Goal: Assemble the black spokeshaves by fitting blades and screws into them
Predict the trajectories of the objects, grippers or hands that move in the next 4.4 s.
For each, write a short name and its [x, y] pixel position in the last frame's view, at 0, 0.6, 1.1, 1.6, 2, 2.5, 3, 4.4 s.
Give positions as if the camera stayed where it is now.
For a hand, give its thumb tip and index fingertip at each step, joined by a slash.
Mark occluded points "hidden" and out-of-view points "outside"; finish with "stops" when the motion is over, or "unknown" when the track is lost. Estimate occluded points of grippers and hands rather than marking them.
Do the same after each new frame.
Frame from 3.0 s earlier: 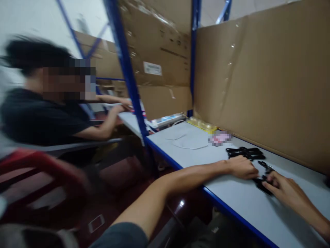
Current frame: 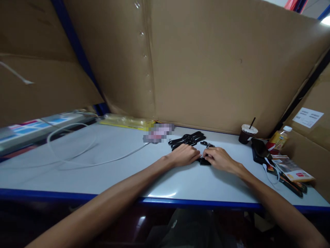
right hand: [207, 157]/[204, 159] [205, 159]/[205, 161] [204, 158]/[206, 160] [203, 157]/[206, 159] [206, 158]/[204, 160] [203, 158]/[204, 159] [205, 157]/[207, 156] [213, 152]/[214, 147]

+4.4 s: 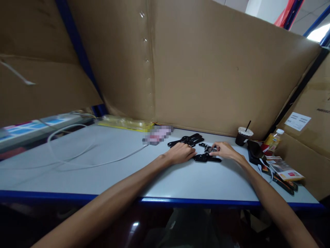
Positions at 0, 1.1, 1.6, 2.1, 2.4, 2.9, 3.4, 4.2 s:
black smartphone: [255, 149] [258, 150] [257, 152] [255, 154] [253, 156] [250, 159] [249, 160] [247, 160]
right hand: [211, 154]/[212, 149] [250, 144]/[258, 147] unknown

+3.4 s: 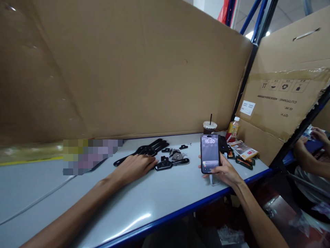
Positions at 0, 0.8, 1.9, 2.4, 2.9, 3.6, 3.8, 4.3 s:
black smartphone: [210, 154] [210, 154] [214, 153] [226, 146] [229, 140] [221, 140] stops
right hand: [212, 174]/[207, 149] [212, 168]/[209, 146] [220, 147]/[207, 150] [232, 142]/[220, 142] [227, 139]/[228, 139] [224, 137]/[225, 138] [204, 137]/[203, 139] [171, 155]/[174, 153]

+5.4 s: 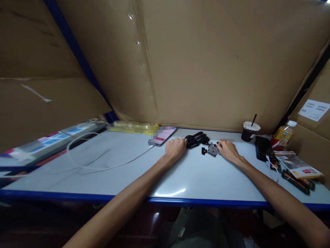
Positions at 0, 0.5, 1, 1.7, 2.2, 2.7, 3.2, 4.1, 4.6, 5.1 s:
black spokeshave: [189, 143] [190, 144] [193, 148] stops
black spokeshave: hidden hidden [186, 139] [182, 133] [205, 157] [208, 163] [207, 163] [208, 166] stops
left hand: [186, 140]/[182, 146] [187, 143]/[182, 147] [183, 140]/[183, 139] [177, 138]/[180, 135] [197, 156]/[200, 158] [201, 167]/[202, 161] [206, 167]/[204, 159] [207, 171]/[204, 162] stops
right hand: [217, 145]/[219, 147] [218, 146]/[219, 147] [218, 145]/[219, 148] [225, 143]/[230, 149] [224, 145]/[227, 147] [211, 155]/[213, 157] [209, 157]/[211, 160] [210, 160]/[214, 163] [211, 162]/[214, 164] [211, 159]/[213, 162]

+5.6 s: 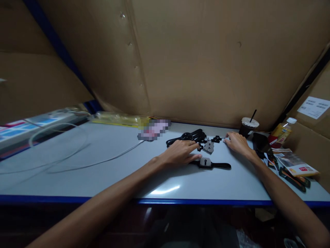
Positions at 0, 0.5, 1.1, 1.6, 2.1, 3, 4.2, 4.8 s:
small black cap iron: [217, 140] [216, 139] [212, 146] [206, 162] stops
small silver screw: hidden hidden hidden hidden hidden [226, 143] [204, 157] [207, 157]
left hand: [201, 155]/[197, 151] [199, 148]/[194, 149] [196, 146]/[191, 148] [196, 146]/[190, 149] [196, 146]/[190, 150] [197, 163]/[196, 160] [195, 161]/[197, 163] [196, 161]/[197, 163]
right hand: [227, 139]/[227, 138] [217, 140]/[216, 133] [212, 143]/[212, 145] [207, 153]/[208, 157] [230, 140]/[226, 137] [231, 144]/[225, 145] [205, 159]/[202, 159] [207, 155]/[208, 159]

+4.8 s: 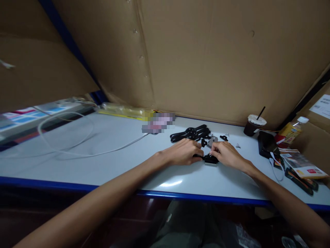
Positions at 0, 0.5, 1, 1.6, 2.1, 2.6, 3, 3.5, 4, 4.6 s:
small silver screw: [211, 154] [209, 147] [211, 154] [209, 155] [209, 155] [211, 156] [211, 156] [210, 154] stops
left hand: [200, 157]/[201, 159] [200, 158]/[200, 160] [201, 158]/[201, 160] [201, 158]/[201, 160] [200, 158]/[201, 160] [200, 158]/[202, 159] [200, 160]/[207, 155] [199, 157]/[206, 154] [203, 159]/[201, 154] [203, 160]/[202, 153]
right hand: [211, 152]/[213, 155] [212, 149]/[212, 153] [213, 152]/[215, 157] [210, 154]/[212, 161] [210, 153]/[214, 161] [217, 153]/[213, 153] [223, 162]/[222, 160] [222, 158]/[217, 159] [219, 159]/[212, 154] [216, 154]/[211, 156]

